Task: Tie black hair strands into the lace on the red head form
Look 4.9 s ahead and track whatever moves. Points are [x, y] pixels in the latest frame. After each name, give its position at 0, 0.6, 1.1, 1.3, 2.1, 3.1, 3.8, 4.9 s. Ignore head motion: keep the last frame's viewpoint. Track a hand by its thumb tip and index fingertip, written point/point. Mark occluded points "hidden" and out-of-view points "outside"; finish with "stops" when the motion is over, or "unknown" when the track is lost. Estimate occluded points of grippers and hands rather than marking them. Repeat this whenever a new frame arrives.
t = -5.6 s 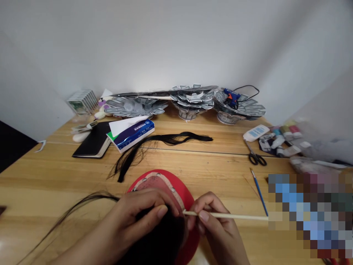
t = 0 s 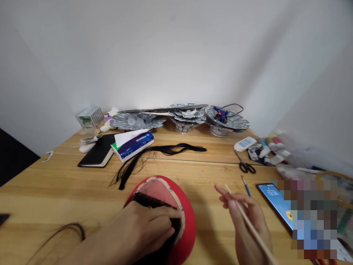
long wooden hook needle: [251, 226] [214, 218] [201, 230] [201, 230] [200, 231] [198, 236] [216, 213] [197, 242]
left hand: [173, 230]/[172, 247] [170, 222]/[165, 241] [171, 224]/[166, 241] [174, 225]/[176, 233] [171, 223]/[175, 233] [169, 223]/[174, 234] [172, 223]/[176, 232] [172, 222]/[180, 228]
right hand: [226, 200]/[223, 201] [190, 208]/[186, 208] [188, 218]/[190, 224] [188, 219]/[189, 224] [186, 218]/[189, 226] [187, 222]/[187, 233] [189, 206]/[192, 213] [186, 226]/[180, 229]

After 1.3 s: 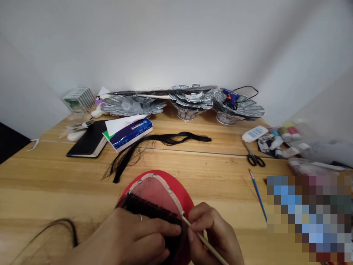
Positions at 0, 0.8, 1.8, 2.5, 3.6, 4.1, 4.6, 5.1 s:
long wooden hook needle: [206, 242] [205, 242] [202, 247] [227, 224] [200, 252] [206, 246] [207, 246] [214, 244]
left hand: [174, 245]/[176, 251] [170, 241]/[175, 251] [167, 239]/[174, 252] [170, 240]/[176, 250] [171, 241]/[181, 245] [167, 240]/[175, 250] [164, 242]/[175, 253] [164, 244]/[172, 256]
right hand: [190, 224]/[192, 235] [188, 222]/[192, 236] [188, 226]/[189, 244] [193, 213]/[196, 219] [188, 229]/[181, 238] [195, 223]/[194, 239] [193, 224]/[191, 240] [193, 223]/[193, 233]

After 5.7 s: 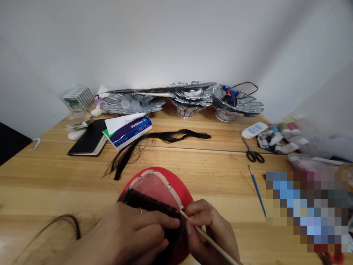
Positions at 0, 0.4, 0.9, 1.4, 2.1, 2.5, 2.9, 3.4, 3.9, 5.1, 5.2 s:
long wooden hook needle: [211, 241] [234, 235] [230, 212] [233, 210] [237, 210] [235, 206] [235, 204] [237, 210] [234, 205] stops
left hand: [166, 233]/[179, 240] [166, 234]/[181, 242] [165, 230]/[178, 236] [176, 209]/[170, 226] [175, 203]/[161, 222] [172, 208]/[166, 222] [153, 218]/[158, 231] [166, 203]/[165, 218] [173, 211]/[169, 212] [168, 209]/[162, 221] [174, 213]/[167, 220]
right hand: [193, 218]/[192, 231] [190, 211]/[192, 218] [190, 205]/[193, 212] [187, 202]/[193, 209] [187, 204]/[194, 209] [188, 201]/[192, 205] [191, 199]/[190, 203] [190, 203]/[191, 206] [191, 200]/[189, 202] [193, 201]/[190, 202] [195, 200]/[190, 201]

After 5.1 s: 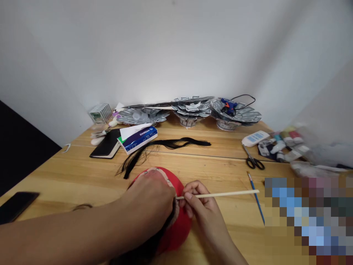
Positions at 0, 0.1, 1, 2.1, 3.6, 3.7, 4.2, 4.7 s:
long wooden hook needle: [217, 194] [218, 194] [217, 193] [213, 196] [216, 213] [209, 220] [212, 220] [214, 198]
thin black hair strand: hidden hidden hidden hidden [169, 199] [169, 199] [169, 198] [161, 194]
left hand: [166, 200]/[161, 209] [171, 205]/[165, 210] unknown
right hand: [184, 189]/[184, 194] [185, 188]/[184, 193] [183, 186]/[183, 194] [186, 193]/[187, 200] [185, 198]/[183, 202] [184, 203]/[183, 205] [188, 202]/[186, 205] [185, 192]/[185, 200]

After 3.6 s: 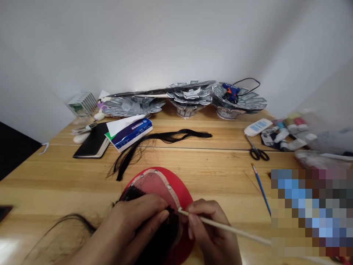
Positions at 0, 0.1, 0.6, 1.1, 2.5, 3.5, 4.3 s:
long wooden hook needle: [232, 230] [223, 238] [226, 238] [227, 210] [229, 218] [229, 218] [228, 206]
thin black hair strand: [170, 211] [170, 211] [170, 211] [160, 208] [156, 207] [159, 209] [158, 204]
left hand: [163, 212]/[166, 230] [164, 211]/[166, 229] [168, 210]/[169, 231] [160, 205]/[165, 221] [157, 201]/[147, 224] [158, 210]/[161, 227] [158, 201]/[155, 224]

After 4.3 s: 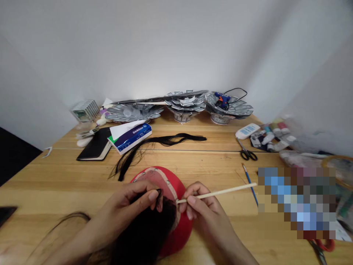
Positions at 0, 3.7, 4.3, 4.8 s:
long wooden hook needle: [217, 193] outside [237, 208] [202, 217]
thin black hair strand: [159, 193] hidden [171, 210] hidden
right hand: [187, 194]/[184, 198] outside [212, 188]/[202, 178] [186, 205]/[189, 211]

